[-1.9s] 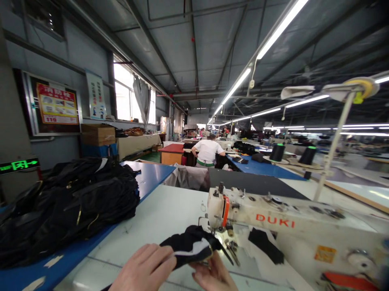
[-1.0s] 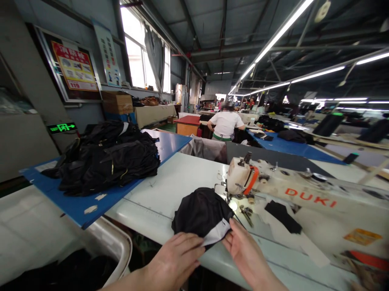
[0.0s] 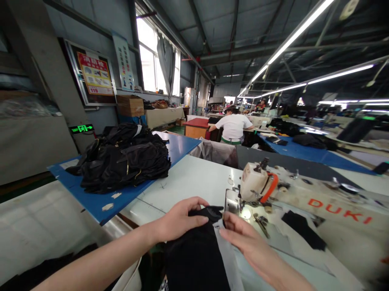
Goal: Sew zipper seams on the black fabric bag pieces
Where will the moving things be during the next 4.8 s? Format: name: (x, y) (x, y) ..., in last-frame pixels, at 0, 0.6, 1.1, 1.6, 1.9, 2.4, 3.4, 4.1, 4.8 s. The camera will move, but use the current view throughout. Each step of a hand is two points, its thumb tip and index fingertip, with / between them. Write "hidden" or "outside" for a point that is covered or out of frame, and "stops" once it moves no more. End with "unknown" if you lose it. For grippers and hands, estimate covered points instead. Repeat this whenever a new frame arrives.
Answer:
black zippered bag piece: (198, 255) (201, 246) (208, 200) (203, 230) (206, 234) (208, 235) (209, 239) (205, 226) (212, 229)
left hand: (208, 220)/(210, 211) (218, 222)/(215, 227) (206, 183)/(205, 164) (214, 196)/(217, 190) (220, 200)/(224, 196) (222, 201)/(226, 197) (216, 211)/(224, 213) (218, 207)/(219, 208) (223, 211)/(223, 210)
right hand: (222, 228)/(216, 220) (219, 253)/(214, 237) (219, 202)/(223, 172) (218, 198)/(206, 194) (224, 204)/(216, 201) (227, 208)/(222, 209) (227, 210)/(223, 216) (223, 210)/(219, 216) (227, 213)/(223, 216)

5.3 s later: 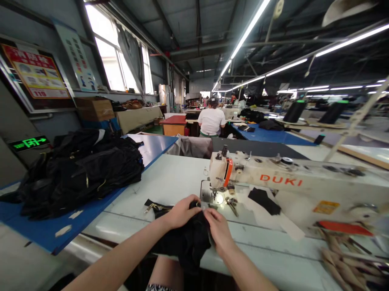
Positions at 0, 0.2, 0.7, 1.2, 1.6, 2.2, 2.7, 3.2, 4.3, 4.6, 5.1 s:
black zippered bag piece: (185, 236) (184, 236) (184, 233) (187, 227) (187, 227) (188, 227) (188, 226) (187, 227) (190, 224) (189, 224) (187, 228)
small black fabric patch: (264, 201) (264, 201) (264, 201) (264, 201) (260, 198) (261, 197) (264, 198) (264, 200) (261, 197) (259, 193) (263, 199)
small white fabric patch: hidden hidden hidden hidden hidden hidden (260, 211) (262, 217) (269, 205) (264, 204) (273, 198)
right hand: (204, 210)/(202, 215) (206, 211)/(204, 214) (224, 207)/(220, 208) (264, 219)/(262, 219) (268, 211)/(264, 208) (269, 204)/(266, 201) (266, 219)/(266, 219) (270, 220)/(267, 222) (276, 204)/(274, 208) (271, 202)/(278, 212) (276, 200)/(273, 204)

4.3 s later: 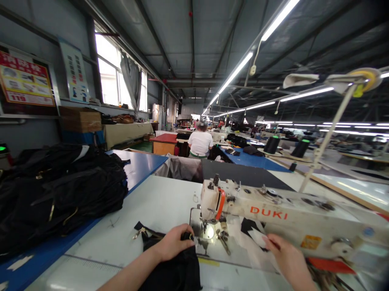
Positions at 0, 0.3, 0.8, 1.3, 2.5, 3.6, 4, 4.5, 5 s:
black zippered bag piece: (176, 268) (175, 268) (172, 275) (171, 274) (174, 274) (177, 273) stops
small white fabric patch: (258, 238) (254, 236) (262, 229) (240, 237) (238, 231) stops
right hand: (265, 238)/(264, 242) (260, 235)/(268, 247) (265, 233)/(262, 237) (244, 248)/(241, 248) (204, 262)/(200, 263) (209, 265)/(204, 267) (211, 262)/(205, 266) (210, 254)/(201, 251) (208, 254)/(201, 252)

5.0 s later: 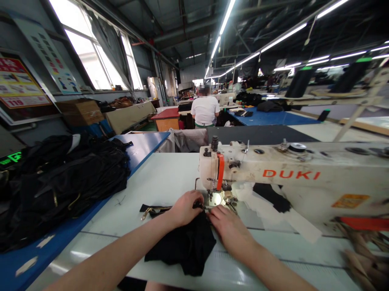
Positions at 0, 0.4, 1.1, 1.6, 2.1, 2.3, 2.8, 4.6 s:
black zippered bag piece: (184, 241) (184, 242) (184, 243) (184, 241) (185, 242) (185, 241) (187, 240) (191, 218)
left hand: (200, 209)/(204, 205) (201, 221)/(206, 219) (198, 224)/(209, 219) (204, 211)/(202, 217) (201, 210)/(195, 205) (203, 211)/(195, 209) (203, 212)/(195, 212) (208, 197)/(204, 198)
right hand: (214, 222)/(208, 221) (215, 222)/(207, 219) (215, 223)/(207, 222) (212, 224)/(209, 225) (212, 224)/(209, 225) (212, 224)/(208, 224) (215, 223)/(207, 223) (218, 208)/(212, 207)

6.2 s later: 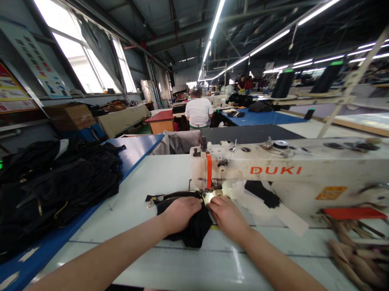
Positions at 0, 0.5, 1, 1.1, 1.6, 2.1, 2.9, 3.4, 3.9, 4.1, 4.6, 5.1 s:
black zippered bag piece: (185, 221) (186, 219) (186, 219) (187, 220) (188, 221) (187, 221) (187, 212) (186, 212) (181, 232) (182, 230) (183, 227) (186, 215)
left hand: (191, 216)/(205, 207) (190, 212)/(201, 203) (190, 214)/(202, 203) (192, 216)/(204, 205) (193, 219)/(205, 207) (191, 218)/(204, 207) (189, 210)/(203, 199) (188, 210)/(203, 199) (184, 229)/(200, 220) (188, 226)/(205, 211) (188, 222)/(203, 211) (191, 212)/(204, 204)
right hand: (213, 209)/(208, 211) (208, 202)/(207, 204) (207, 202)/(206, 204) (208, 203)/(207, 205) (212, 208)/(207, 208) (212, 208)/(207, 207) (211, 206)/(209, 207) (212, 208)/(210, 208) (209, 213)/(204, 211) (209, 213)/(206, 213) (209, 212)/(205, 211) (211, 206)/(208, 205)

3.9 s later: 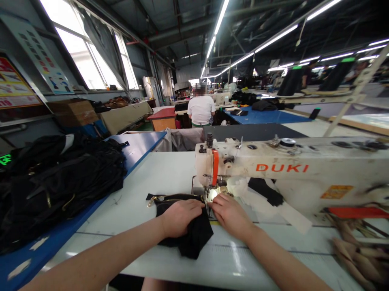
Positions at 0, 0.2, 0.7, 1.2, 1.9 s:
black zippered bag piece: (186, 226) (187, 224) (187, 222) (190, 211) (190, 211)
left hand: (189, 224)/(204, 216) (193, 221)/(210, 207) (193, 217)/(208, 207) (196, 208)/(208, 200) (196, 207)/(209, 199)

